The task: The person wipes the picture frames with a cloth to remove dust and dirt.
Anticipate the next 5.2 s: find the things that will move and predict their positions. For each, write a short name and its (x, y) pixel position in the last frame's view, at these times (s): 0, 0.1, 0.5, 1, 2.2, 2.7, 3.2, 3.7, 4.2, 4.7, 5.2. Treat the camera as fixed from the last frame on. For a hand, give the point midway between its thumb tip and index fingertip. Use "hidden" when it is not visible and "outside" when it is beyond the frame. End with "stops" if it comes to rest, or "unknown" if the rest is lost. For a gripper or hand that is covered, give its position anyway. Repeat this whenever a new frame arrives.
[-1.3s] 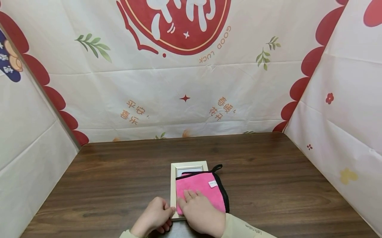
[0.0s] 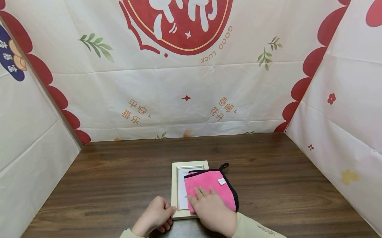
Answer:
pink cloth with black trim: (211, 190) (211, 191) (213, 190) (213, 190) (210, 180) (216, 175) (226, 173) (236, 170) (246, 168) (249, 160) (247, 161)
right hand: (199, 203) (199, 203) (202, 203) (210, 203) (218, 180) (226, 169) (236, 161) (247, 157) (255, 153) (259, 146) (258, 149)

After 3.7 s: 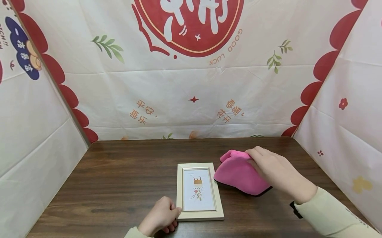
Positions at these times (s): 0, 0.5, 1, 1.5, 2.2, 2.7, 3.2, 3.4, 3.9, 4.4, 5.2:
pink cloth with black trim: (242, 173) (253, 171) (256, 164) (254, 164) (251, 178) (251, 185) (253, 189) (253, 190) (253, 192) stops
right hand: (254, 160) (263, 156) (267, 149) (266, 152) (265, 170) (264, 187) (263, 199) (261, 203) (259, 208) (259, 212) unknown

